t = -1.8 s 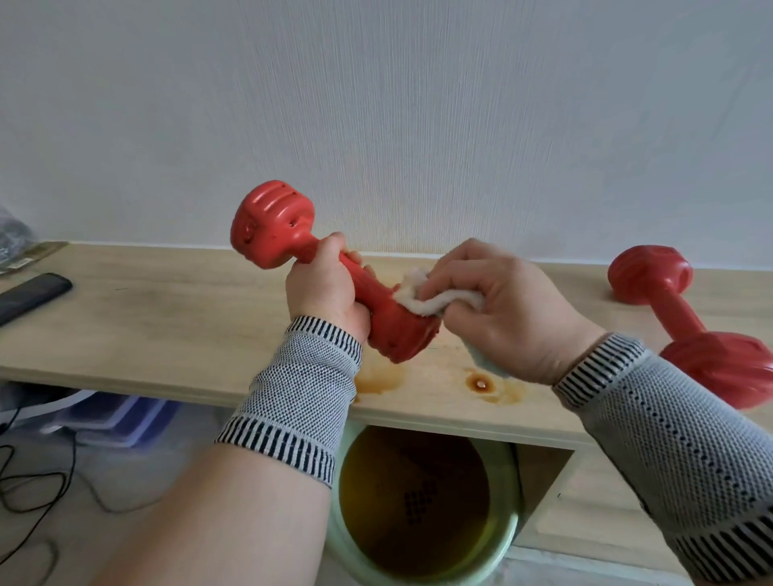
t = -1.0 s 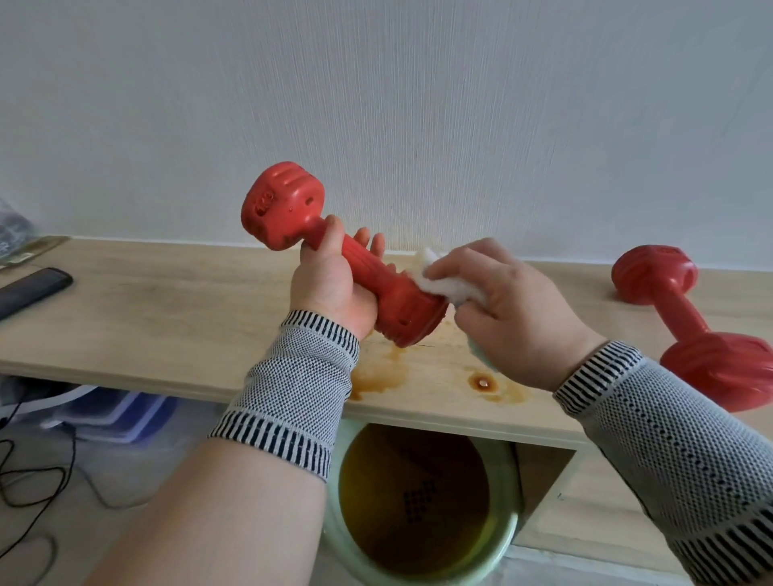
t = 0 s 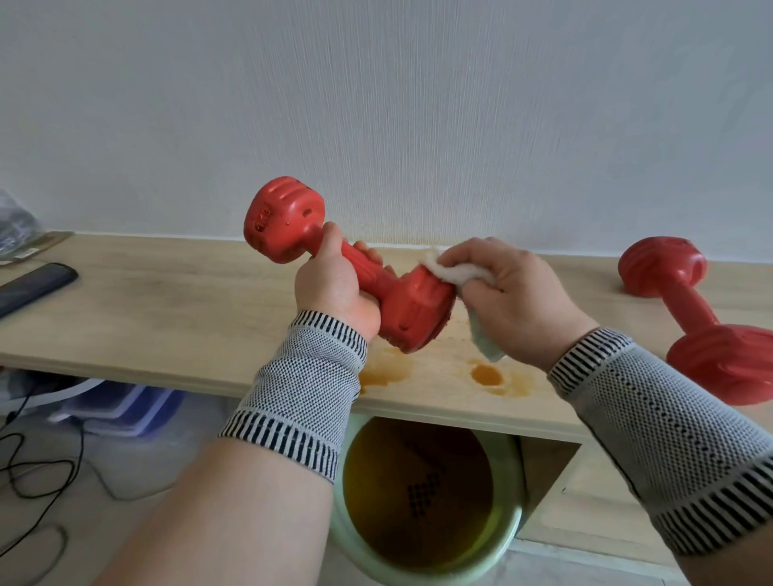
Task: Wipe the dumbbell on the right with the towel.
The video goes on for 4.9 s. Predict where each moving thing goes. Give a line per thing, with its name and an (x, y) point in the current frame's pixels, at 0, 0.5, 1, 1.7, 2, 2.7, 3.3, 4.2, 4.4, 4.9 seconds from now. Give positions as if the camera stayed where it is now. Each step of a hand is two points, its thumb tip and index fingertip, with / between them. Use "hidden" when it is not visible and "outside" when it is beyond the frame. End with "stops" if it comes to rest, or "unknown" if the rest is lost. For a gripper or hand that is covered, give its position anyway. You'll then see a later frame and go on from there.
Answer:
red dumbbell: (355, 263) (344, 267) (347, 264) (351, 263) (341, 270) (348, 265) (345, 282) (351, 273) (344, 280) (341, 280)
small white towel: (467, 279) (439, 277) (466, 274) (460, 282) (426, 292) (466, 291) (453, 292) (452, 286) (416, 313) (417, 303)
left hand: (341, 219)/(352, 239) (326, 224)/(337, 243) (329, 218)/(340, 238) (338, 213)/(346, 237) (345, 226)/(343, 246) (353, 228)/(359, 246) (322, 222)/(349, 251) (347, 226)/(350, 254) (335, 233)/(338, 255) (341, 234)/(335, 259)
right hand: (458, 275)/(432, 269) (450, 277)/(421, 271) (458, 268)/(439, 264) (460, 276)/(434, 268) (451, 295)/(411, 285) (465, 282)/(438, 260) (468, 299)/(428, 274) (463, 286)/(427, 271) (436, 311)/(406, 312) (443, 304)/(406, 306)

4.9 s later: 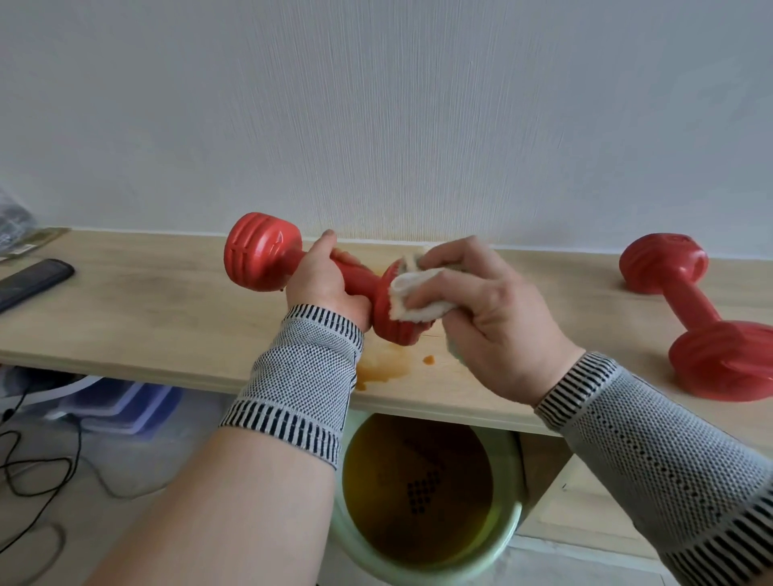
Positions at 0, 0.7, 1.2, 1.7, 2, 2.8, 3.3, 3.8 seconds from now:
small white towel: (420, 298) (461, 295) (425, 282) (453, 268) (417, 288) (420, 303) (431, 291) (430, 286)
left hand: (342, 229)/(336, 254) (328, 193)/(355, 241) (320, 224)/(344, 256) (341, 226)/(343, 250) (348, 220)/(344, 244) (356, 231)/(347, 250) (354, 235)/(343, 252) (351, 240)/(339, 255)
right hand: (447, 299)/(408, 301) (457, 298)/(418, 260) (452, 303)/(403, 286) (476, 280)/(427, 243) (452, 298)/(398, 280) (447, 302)/(406, 300) (458, 291)/(416, 290) (454, 289)/(421, 283)

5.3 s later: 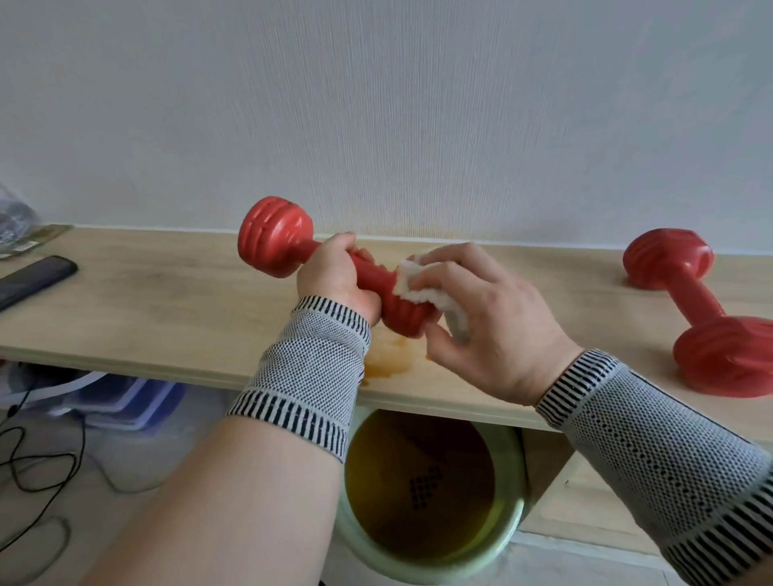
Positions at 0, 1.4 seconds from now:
small white towel: (432, 295) (474, 293)
left hand: (361, 238)/(357, 248) (360, 224)/(342, 238)
right hand: (425, 319)/(413, 280) (461, 268)/(429, 263)

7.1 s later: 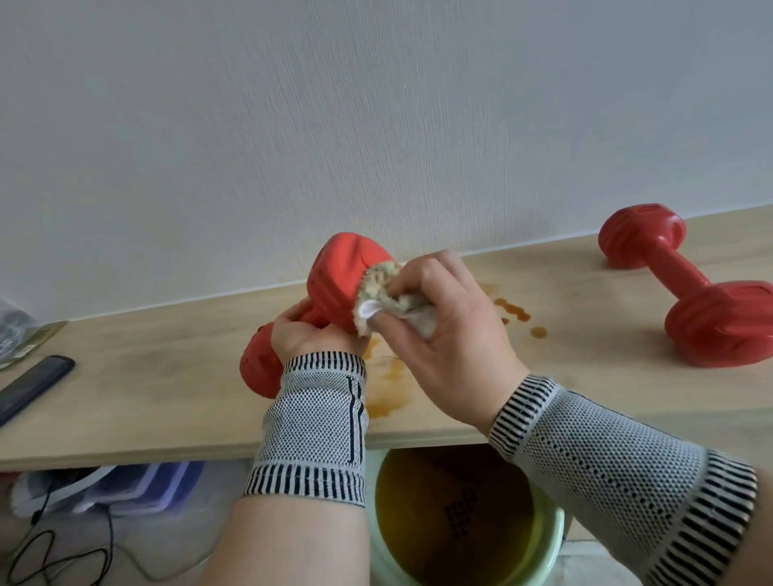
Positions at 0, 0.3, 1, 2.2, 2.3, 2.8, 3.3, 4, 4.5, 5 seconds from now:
red dumbbell: hidden (313, 305) (323, 308) (340, 298) (346, 302) (389, 321) (426, 351) (414, 361) (428, 349) (433, 355)
small white towel: (390, 303) (430, 304) (384, 294) (419, 283) (404, 295) (451, 321) (445, 289) (430, 283) (451, 272) (454, 259)
right hand: (372, 313)/(390, 297) (415, 257)/(414, 274) (376, 298)/(372, 278) (408, 273)/(408, 291) (388, 296)/(396, 304) (425, 335)/(416, 327) (422, 291)/(438, 292) (412, 296)/(431, 281) (435, 276)/(451, 265) (448, 255)/(446, 249)

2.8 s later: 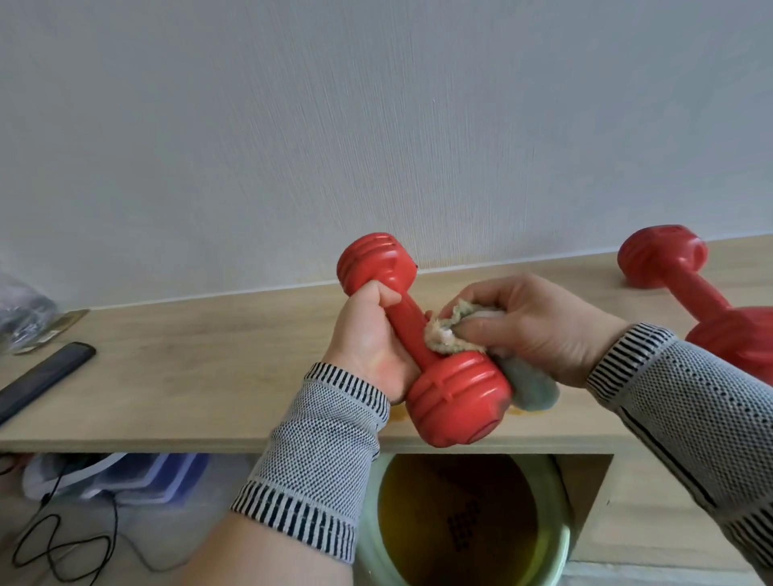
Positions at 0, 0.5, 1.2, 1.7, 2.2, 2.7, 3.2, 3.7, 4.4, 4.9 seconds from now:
red dumbbell: (408, 326) (443, 357) (431, 367) (445, 357) (450, 363) (447, 367) (456, 360) (460, 362) (451, 356) (450, 352)
small white towel: (471, 330) (465, 298) (449, 291) (471, 282) (475, 270) (482, 276) (474, 269) (462, 266) (505, 261) (490, 283)
left hand: (416, 298)/(425, 300) (456, 346)/(477, 319) (446, 327)/(453, 343) (453, 303)/(465, 335) (465, 306)/(470, 339) (458, 309)/(464, 342) (476, 301)/(474, 335) (481, 301)/(478, 333) (455, 298)/(469, 326) (449, 300)/(467, 326)
right hand: (445, 342)/(436, 333) (442, 299)/(458, 301) (432, 304)/(450, 289) (455, 285)/(471, 275) (470, 265)/(467, 259) (495, 270)/(472, 258) (490, 266)/(468, 250) (483, 265)/(459, 250) (515, 247)/(501, 230) (482, 279)/(481, 268)

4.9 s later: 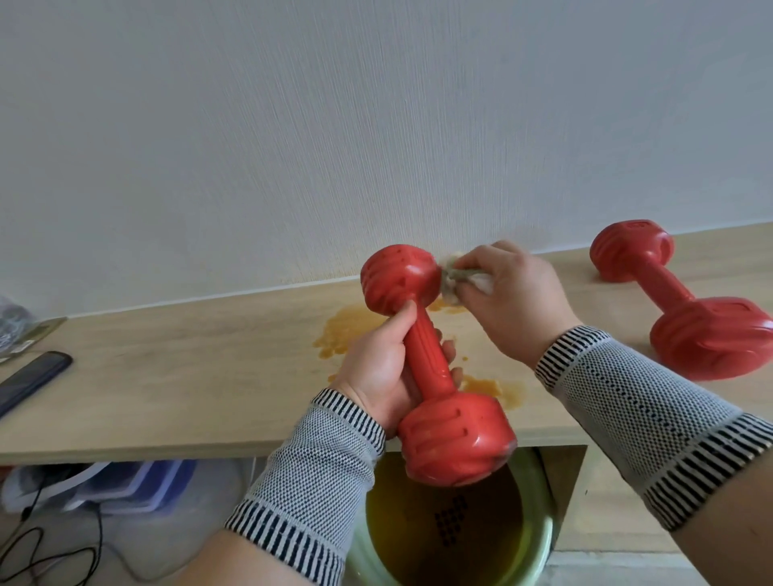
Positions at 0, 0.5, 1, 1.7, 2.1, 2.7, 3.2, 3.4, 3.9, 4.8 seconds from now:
small white towel: (463, 280) (461, 281) (431, 270) (459, 272) (444, 269) (448, 265) (456, 273) (464, 274) (456, 290) (422, 274)
left hand: (422, 299)/(440, 324) (413, 296)/(446, 308) (421, 306)/(439, 328) (420, 302)/(445, 326) (422, 300)/(446, 326) (418, 293)/(438, 318) (422, 295)/(445, 319) (419, 287)/(443, 312) (412, 288)/(440, 310) (414, 284)/(447, 293)
right hand: (454, 277)/(454, 266) (453, 287)/(459, 274) (432, 272)/(425, 256) (462, 264)/(448, 251) (452, 261)/(434, 250) (453, 258)/(436, 246) (460, 269)/(441, 259) (427, 261)/(441, 259) (442, 262)/(437, 261) (412, 282)/(406, 271)

